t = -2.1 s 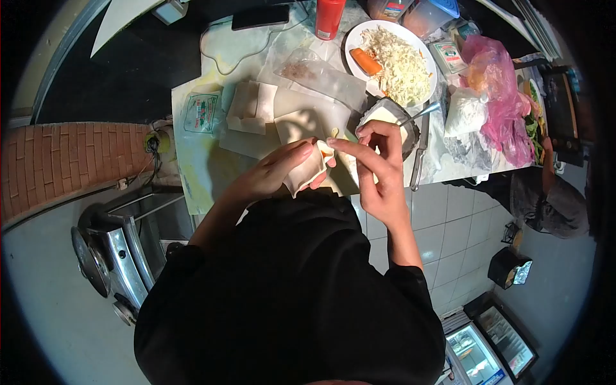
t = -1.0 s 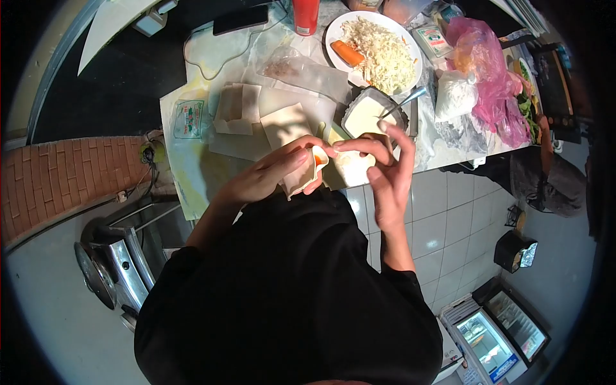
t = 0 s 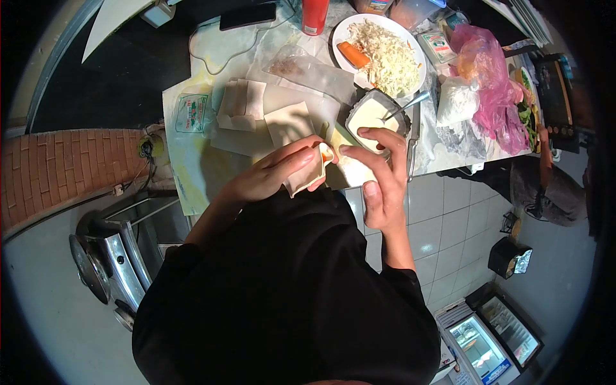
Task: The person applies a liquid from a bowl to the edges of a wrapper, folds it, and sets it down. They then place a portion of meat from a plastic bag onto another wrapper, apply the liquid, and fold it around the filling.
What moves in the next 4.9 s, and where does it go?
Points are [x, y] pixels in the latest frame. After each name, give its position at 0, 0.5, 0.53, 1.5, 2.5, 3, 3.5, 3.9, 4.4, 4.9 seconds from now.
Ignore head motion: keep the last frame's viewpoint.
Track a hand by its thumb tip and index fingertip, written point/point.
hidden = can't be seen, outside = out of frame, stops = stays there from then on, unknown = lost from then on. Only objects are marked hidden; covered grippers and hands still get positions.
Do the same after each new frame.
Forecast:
filled, rolled pastry wrapper: [308, 169] [310, 168] [310, 168] [318, 169] [313, 170] [316, 169] [317, 163] [316, 165] [313, 168] [313, 156]
left hand: [308, 148]/[326, 159] [312, 156]/[327, 151] [312, 156]/[326, 149] [319, 161]/[328, 149] [315, 161]/[328, 152] [317, 163]/[332, 152] [317, 167]/[321, 138] [319, 167]/[322, 139] [312, 157]/[321, 144] [314, 147]/[319, 131]
right hand: [367, 179]/[351, 148] [365, 169]/[339, 147] [365, 168]/[339, 147] [354, 177]/[339, 158] [366, 175]/[332, 153] [387, 161]/[350, 146] [324, 163]/[341, 118] [328, 159]/[340, 118] [326, 157]/[341, 118] [328, 154]/[349, 117]

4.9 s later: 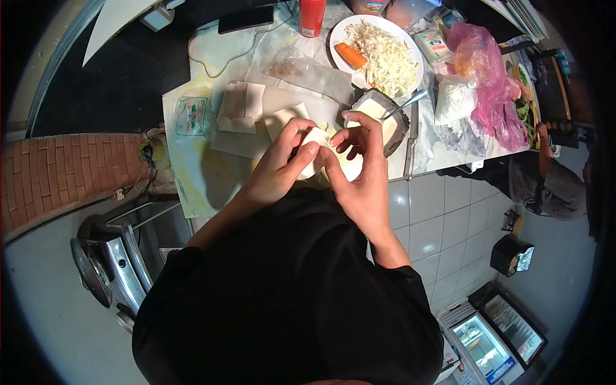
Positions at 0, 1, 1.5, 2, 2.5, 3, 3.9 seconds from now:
filled, rolled pastry wrapper: [312, 155] [305, 161] [303, 160] [306, 160] [304, 163] [305, 161] [329, 158]
left hand: [312, 146]/[318, 130] [308, 133]/[314, 136] [304, 131]/[307, 130] [304, 131]/[307, 127] [303, 129]/[307, 130] [303, 132]/[308, 132] [337, 138]/[336, 140]
right hand: [326, 152]/[347, 116] [323, 141]/[339, 104] [320, 139]/[336, 104] [333, 134]/[344, 102] [326, 144]/[331, 108] [333, 131]/[317, 120] [364, 141]/[349, 130]

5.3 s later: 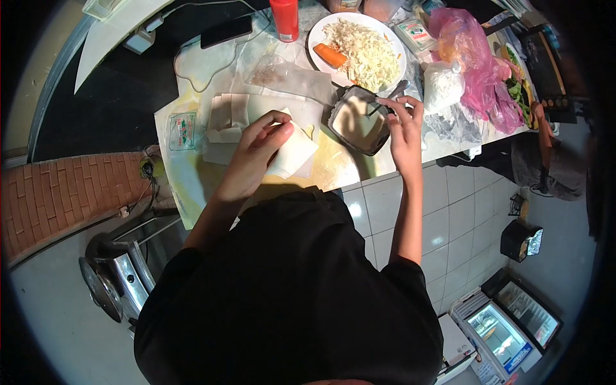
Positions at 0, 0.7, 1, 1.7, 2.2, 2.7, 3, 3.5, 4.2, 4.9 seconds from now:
filled, rolled pastry wrapper: [291, 154] [270, 152] [269, 157] [259, 177] [257, 181] [266, 180] [279, 174] [271, 161] [289, 155] [295, 138]
left hand: [290, 127]/[292, 128] [261, 127]/[271, 123] [256, 132]/[268, 130] [245, 154]/[254, 145] [243, 156]/[254, 147] [253, 156]/[262, 150] [266, 149]/[277, 141] [261, 134]/[271, 131] [285, 128]/[291, 124] [287, 124]/[301, 116]
right hand: [393, 118]/[382, 105] [406, 139]/[397, 121] [347, 164]/[359, 140] [330, 153]/[340, 135] [348, 164]/[356, 145] [353, 165]/[352, 150] [383, 165]/[363, 152] [354, 163]/[362, 146] [309, 147]/[321, 124] [303, 109]/[318, 85]

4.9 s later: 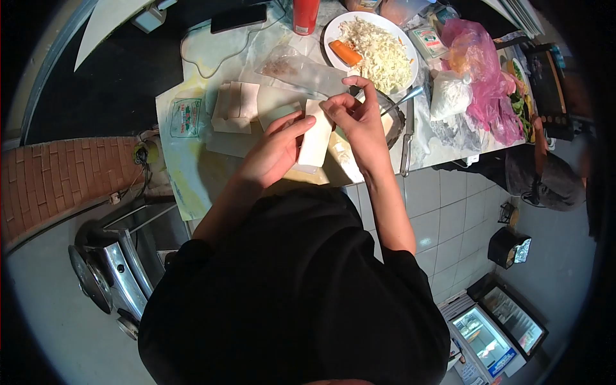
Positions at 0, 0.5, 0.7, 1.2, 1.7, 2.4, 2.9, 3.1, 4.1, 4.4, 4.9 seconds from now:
filled, rolled pastry wrapper: [316, 135] [310, 118] [311, 117] [315, 78] outside hidden hidden hidden hidden hidden hidden
left hand: [310, 119]/[323, 113] [295, 108]/[317, 104] [296, 110]/[316, 103] [296, 98]/[312, 82] unknown
right hand: [327, 106]/[343, 83] [315, 133]/[344, 100] [318, 129]/[341, 97] [335, 75]/[346, 23] unknown

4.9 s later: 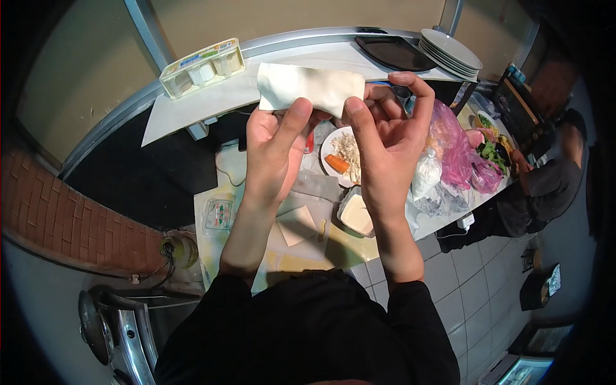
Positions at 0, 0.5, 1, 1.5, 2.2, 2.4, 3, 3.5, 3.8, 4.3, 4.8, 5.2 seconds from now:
filled, rolled pastry wrapper: [311, 90] [313, 88] [304, 84] [304, 88] [308, 89] [312, 88] [306, 91] [299, 89] [295, 88] [290, 88] [257, 129] [278, 130]
left hand: [300, 101]/[312, 76] [298, 100]/[315, 75] [287, 92]/[306, 70] [288, 105]/[302, 71] [294, 104]/[306, 73] [309, 106]/[314, 76] [303, 109]/[305, 83] unknown
right hand: [350, 105]/[388, 75] [370, 98]/[401, 71] [337, 118]/[382, 82] [345, 109]/[396, 73] [342, 122]/[388, 85] [352, 112]/[392, 81] [368, 107]/[394, 81] [371, 130]/[357, 100] [359, 142]/[346, 121] [358, 147]/[348, 130] [394, 219]/[387, 211] [376, 242]/[373, 231]

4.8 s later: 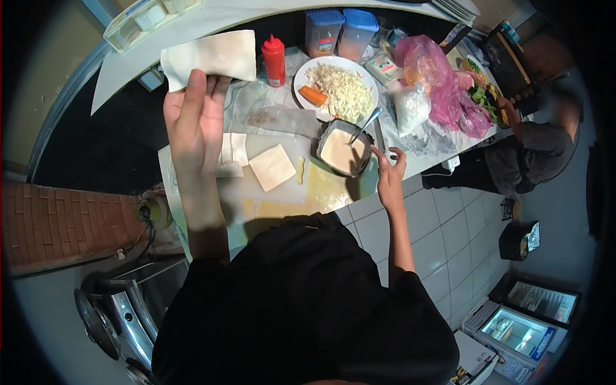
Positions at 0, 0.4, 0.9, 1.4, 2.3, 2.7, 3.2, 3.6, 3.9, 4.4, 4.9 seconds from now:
filled, rolled pastry wrapper: [210, 58] [239, 55] [242, 58] [248, 54] [287, 90] [284, 108] [271, 101] [253, 103] [249, 130] [249, 128] [250, 135]
left hand: [189, 73]/[201, 46] [216, 68]/[232, 46] [220, 69]/[236, 50] [206, 64]/[240, 42] [294, 115]/[294, 76] [306, 139]/[298, 101] [289, 131]/[269, 87] [230, 141]/[218, 125] [204, 197]/[203, 194] [205, 184]/[209, 182] [208, 187]/[213, 185]
right hand: [384, 158]/[375, 149] [364, 185]/[360, 171] [369, 183]/[368, 173] [317, 103]/[349, 69] [308, 80]/[323, 2] [303, 111]/[307, 28] [287, 104]/[293, 14] [270, 99]/[245, 59] [260, 134]/[250, 110] [246, 132]/[247, 114] [248, 135]/[245, 114]

